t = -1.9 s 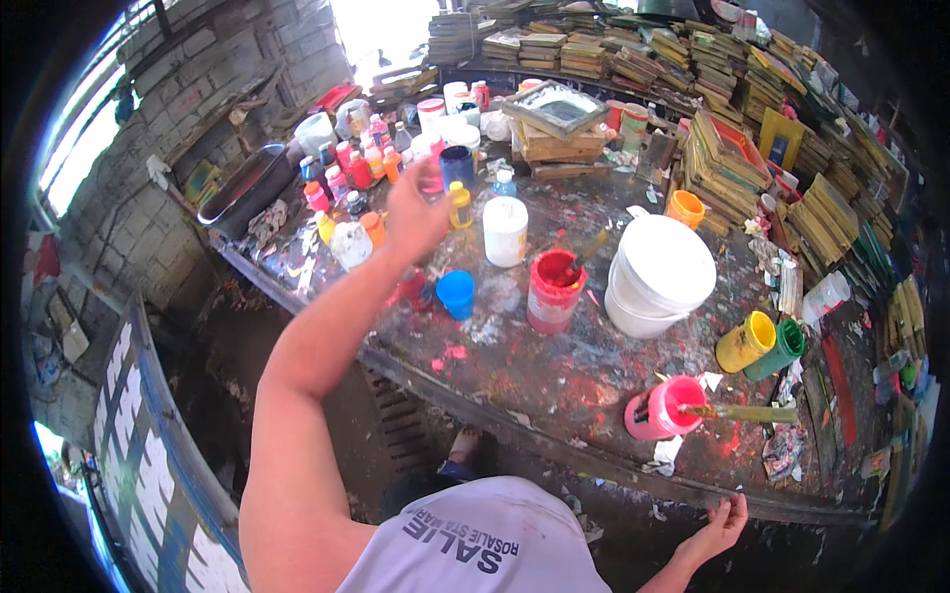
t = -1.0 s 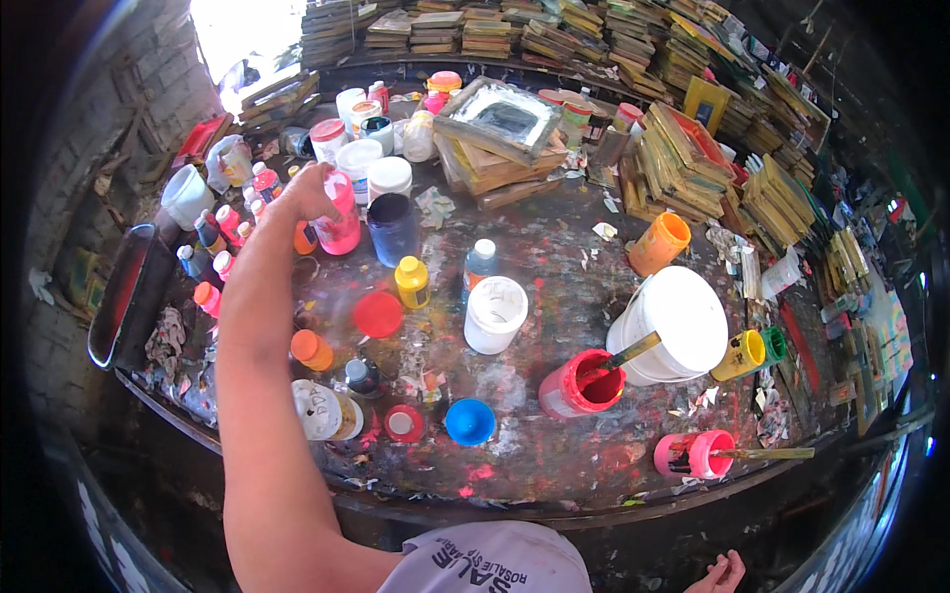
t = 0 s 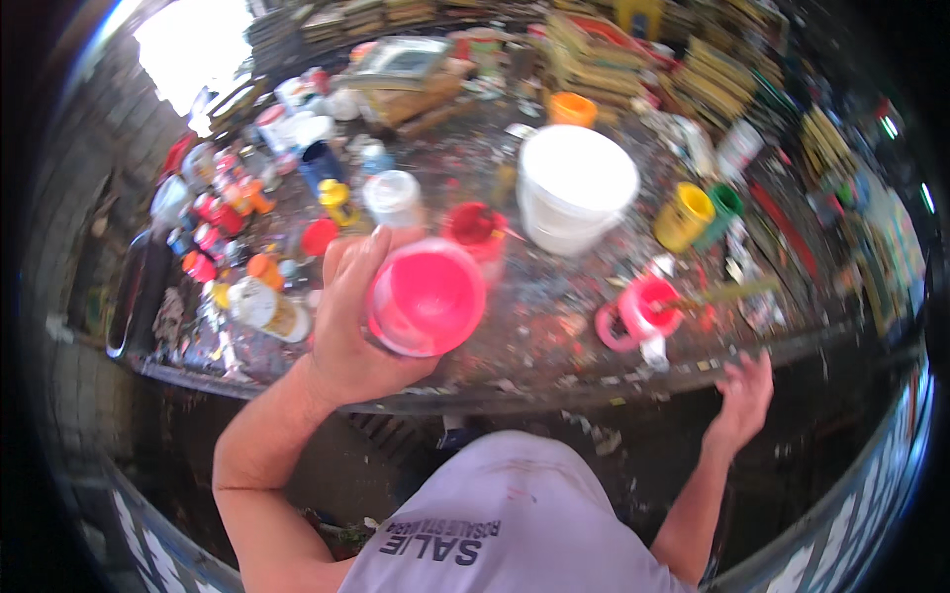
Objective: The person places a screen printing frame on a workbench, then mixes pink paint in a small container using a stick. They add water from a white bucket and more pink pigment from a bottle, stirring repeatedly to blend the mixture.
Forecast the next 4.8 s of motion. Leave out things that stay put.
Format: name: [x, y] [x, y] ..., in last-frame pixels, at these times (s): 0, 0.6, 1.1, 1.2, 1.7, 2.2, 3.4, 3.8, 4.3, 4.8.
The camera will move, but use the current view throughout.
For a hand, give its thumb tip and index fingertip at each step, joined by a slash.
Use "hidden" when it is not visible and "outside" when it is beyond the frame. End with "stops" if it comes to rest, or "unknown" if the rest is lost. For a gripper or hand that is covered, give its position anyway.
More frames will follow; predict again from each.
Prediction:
translucent jar of pink paint: [423, 298] [537, 313] [577, 313] [582, 312] [574, 303] [602, 289] [631, 254] [648, 250] [647, 257] [648, 260]
pink-stained wooden stirring stick: [718, 295] [706, 288] [772, 305] [781, 310] [676, 341] [714, 344] [716, 335] [706, 328] [710, 344] [716, 345]
left hand: [426, 333]/[378, 219] [553, 352]/[505, 273] [582, 341]/[567, 270] [586, 341]/[574, 270] [599, 331]/[576, 260] [616, 313]/[612, 235] [598, 256]/[671, 240] [622, 252]/[684, 250] [626, 256]/[679, 253] [627, 261]/[680, 257]
right hand: [732, 381]/[764, 354] [719, 266]/[718, 260] [862, 316]/[850, 300] [893, 344]/[881, 321] [664, 377]/[681, 356] [704, 388]/[725, 369] [722, 379]/[720, 357] [710, 374]/[715, 342] [719, 385]/[720, 361] [716, 382]/[720, 356]

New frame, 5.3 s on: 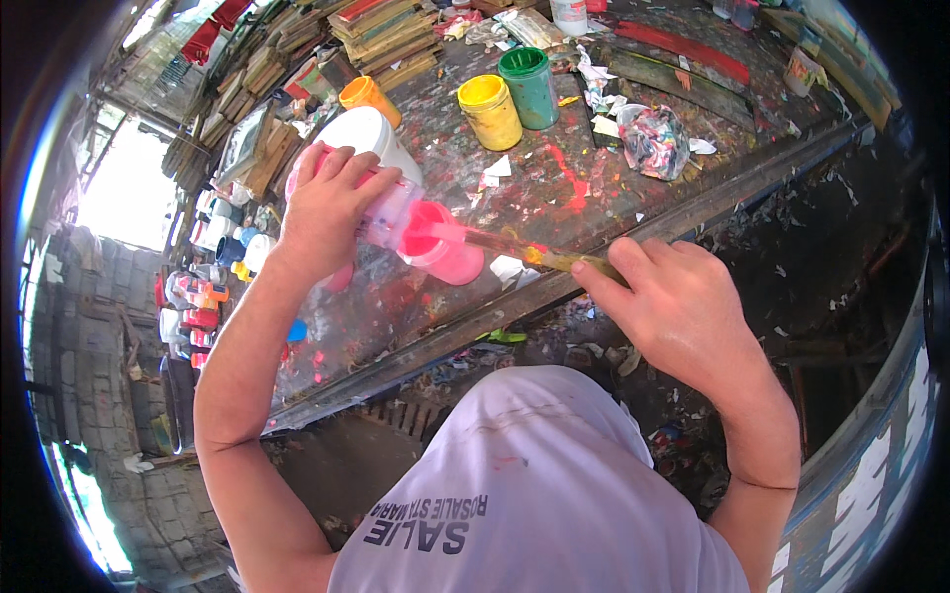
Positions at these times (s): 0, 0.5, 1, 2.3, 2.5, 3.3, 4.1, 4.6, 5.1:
translucent jar of pink paint: [368, 200] [371, 201] [374, 210] [375, 208] [365, 203] [355, 211] [346, 200] [368, 203] [367, 197]
pink-stained wooden stirring stick: [534, 254] [461, 219] [498, 236] [496, 237] [520, 245] [383, 209] [510, 215] [422, 210] [495, 243]
left hand: [350, 215]/[392, 173] [348, 225]/[379, 167] [347, 221]/[385, 174] [343, 225]/[386, 172] [346, 223]/[366, 168] [341, 235]/[355, 169] [349, 217]/[321, 167] [366, 227]/[376, 179] [369, 216]/[389, 181]
right hand: [617, 299]/[591, 268] [527, 254]/[492, 223] [597, 271]/[567, 245] [588, 279]/[577, 256] [612, 297]/[601, 271] [463, 242]/[461, 226] [634, 268]/[597, 227] [498, 222]/[458, 202] [597, 272]/[565, 241]

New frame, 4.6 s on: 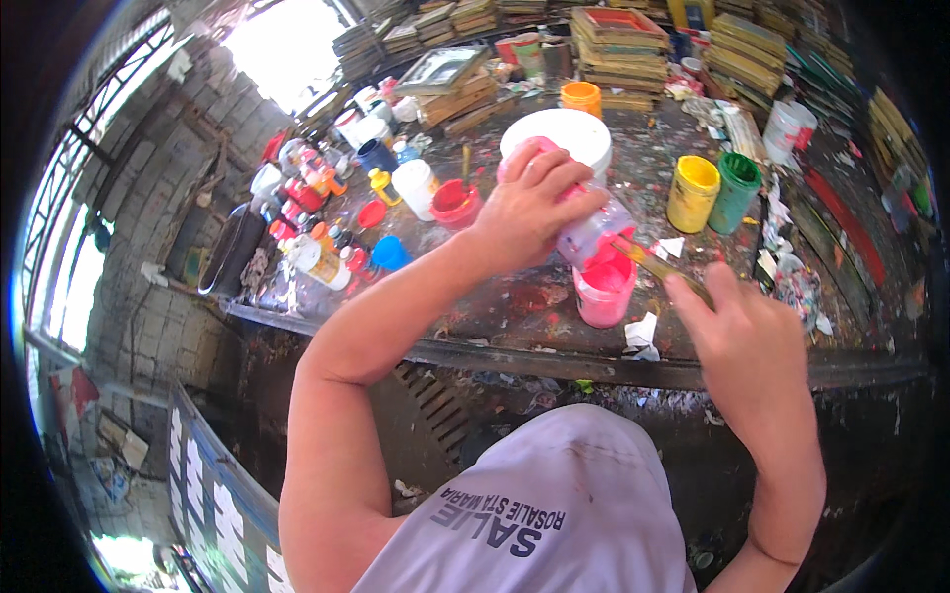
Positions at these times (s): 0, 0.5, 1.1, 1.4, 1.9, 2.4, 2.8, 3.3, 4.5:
translucent jar of pink paint: [576, 212] [574, 204] [564, 203] [580, 219] [573, 220] [543, 191] [573, 210] [591, 212] [523, 273]
pink-stained wooden stirring stick: [653, 265] [693, 331] [685, 268] [638, 251] [704, 326] [701, 285] [672, 242] [720, 291] [602, 275]
left hand: [556, 229]/[603, 199] [562, 220]/[606, 206] [555, 215]/[578, 164] [553, 229]/[602, 188] [542, 227]/[594, 192] [538, 204]/[542, 155] [579, 234]/[574, 168] [576, 228]/[609, 194] [542, 295]/[503, 242]
right hand: [706, 318]/[686, 281] [751, 400]/[745, 365] [761, 359]/[745, 309] [692, 313]/[684, 283] [758, 400]/[754, 369] [766, 364]/[766, 336] [732, 322]/[733, 299] [771, 365]/[776, 350] [696, 331]/[677, 303]

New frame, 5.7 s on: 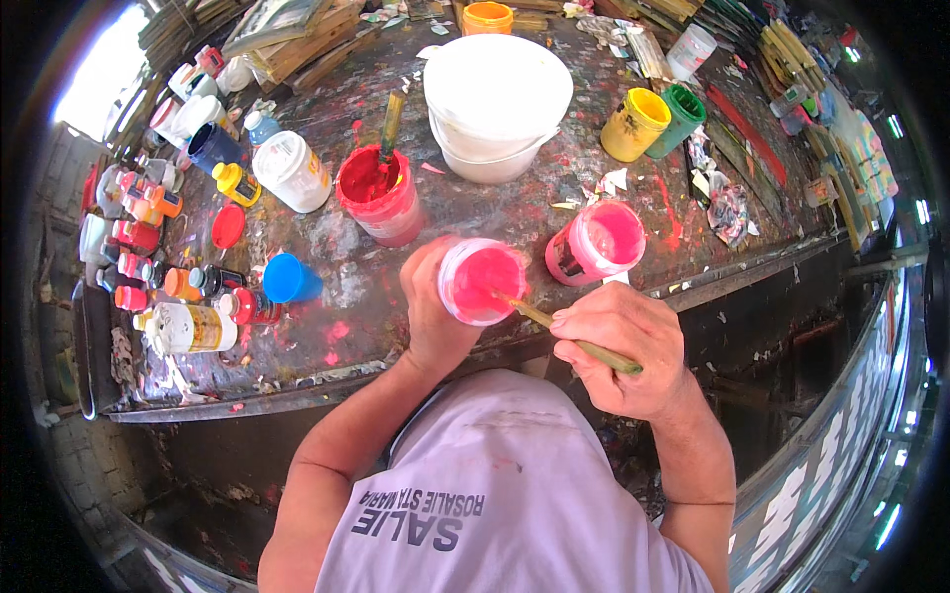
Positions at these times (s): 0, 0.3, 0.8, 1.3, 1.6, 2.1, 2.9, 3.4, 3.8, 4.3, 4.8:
translucent jar of pink paint: [481, 282] [474, 273] [447, 261] [461, 274] [460, 272] [462, 276] [487, 277] [612, 166] [672, 149] [700, 158] [692, 130]
pink-stained wooden stirring stick: [557, 325] [523, 331] [537, 352] [489, 346] [528, 383] [503, 362] [580, 368] [771, 336] [817, 328] [814, 333] [815, 295]
left hand: [500, 297]/[452, 242] [461, 305]/[447, 228] [482, 292]/[416, 242] [485, 302]/[441, 246] [485, 304]/[438, 244] [479, 313]/[448, 245] [506, 295]/[469, 225] [612, 192]/[624, 85] [658, 175]/[698, 82] [684, 187]/[735, 103] [677, 149]/[724, 79]
right hand: [548, 353]/[557, 334] [531, 370]/[534, 350] [559, 396]/[575, 394] [517, 395]/[493, 387] [552, 474]/[542, 462] [548, 418]/[516, 414] [589, 433]/[588, 417] [725, 423]/[750, 424] [775, 399]/[800, 393] [787, 388]/[808, 381] [814, 306]/[825, 303]

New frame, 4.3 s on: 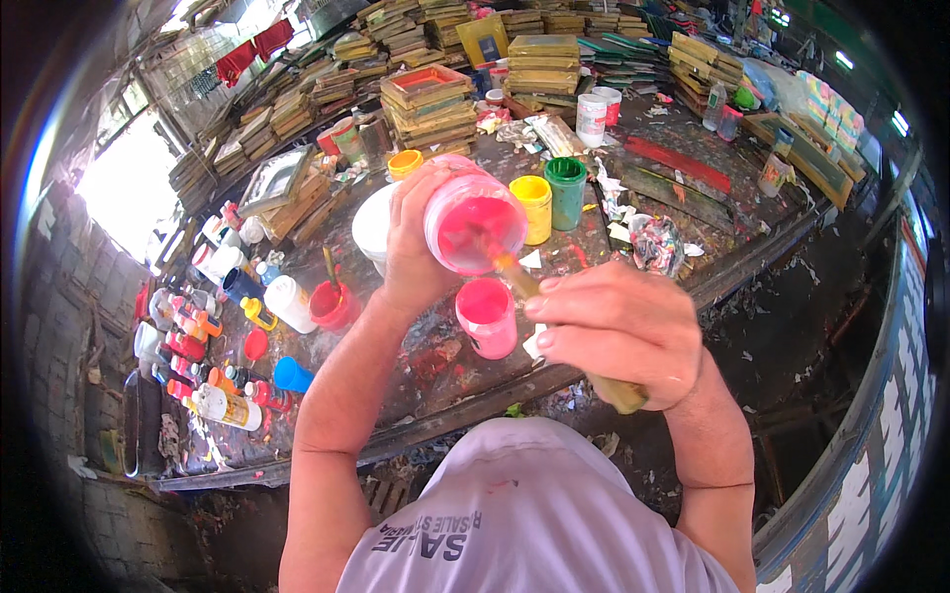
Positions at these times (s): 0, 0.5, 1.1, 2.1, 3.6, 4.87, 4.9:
translucent jar of pink paint: [472, 219] [467, 203] [443, 194] [445, 260] [457, 196] [440, 290] [441, 291]
pink-stained wooden stirring stick: [530, 291] [580, 262] [581, 257] [574, 343] [544, 261] [563, 331] [565, 330]
left hand: [499, 244]/[449, 173] [484, 219]/[446, 160] [444, 203]/[438, 157] [448, 275]/[466, 248] [462, 206]/[445, 166] [447, 307]/[445, 264] [445, 308]/[446, 265]
right hand: [551, 355]/[545, 336] [595, 272]/[602, 262] [665, 285]/[660, 280] [646, 419]/[651, 410] [606, 277]/[605, 271] [627, 370]/[602, 361] [632, 369]/[607, 360]

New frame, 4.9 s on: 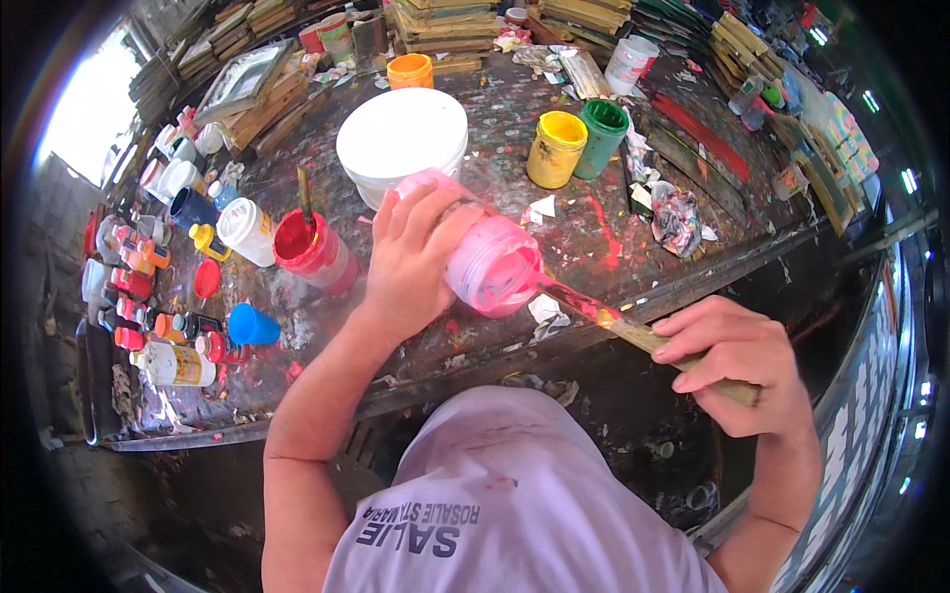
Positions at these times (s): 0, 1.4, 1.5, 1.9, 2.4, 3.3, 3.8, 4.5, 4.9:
translucent jar of pink paint: [472, 249] [303, 313] stops
pink paint jar with black label: [501, 272] [501, 272] [501, 272] [501, 278] [532, 304] stops
pink-stained wooden stirring stick: [629, 331] [513, 232] [504, 259] [518, 274] [603, 256] [595, 285] [558, 310] [590, 285] [567, 316]
left hand: [455, 256]/[471, 207] [352, 328]/[291, 306] [349, 340]/[286, 323] [512, 325]/[472, 253] [544, 341]/[528, 273] [544, 335]/[536, 282] [543, 340]/[537, 278] [542, 339]/[540, 280] [553, 339]/[547, 286]
right hand: [692, 391]/[680, 385] [621, 179]/[570, 192] [603, 193]/[553, 213] [601, 201]/[554, 233] [663, 234]/[601, 257] [705, 265]/[628, 287] [669, 260]/[600, 283] [700, 270]/[632, 286] [702, 263]/[625, 293]

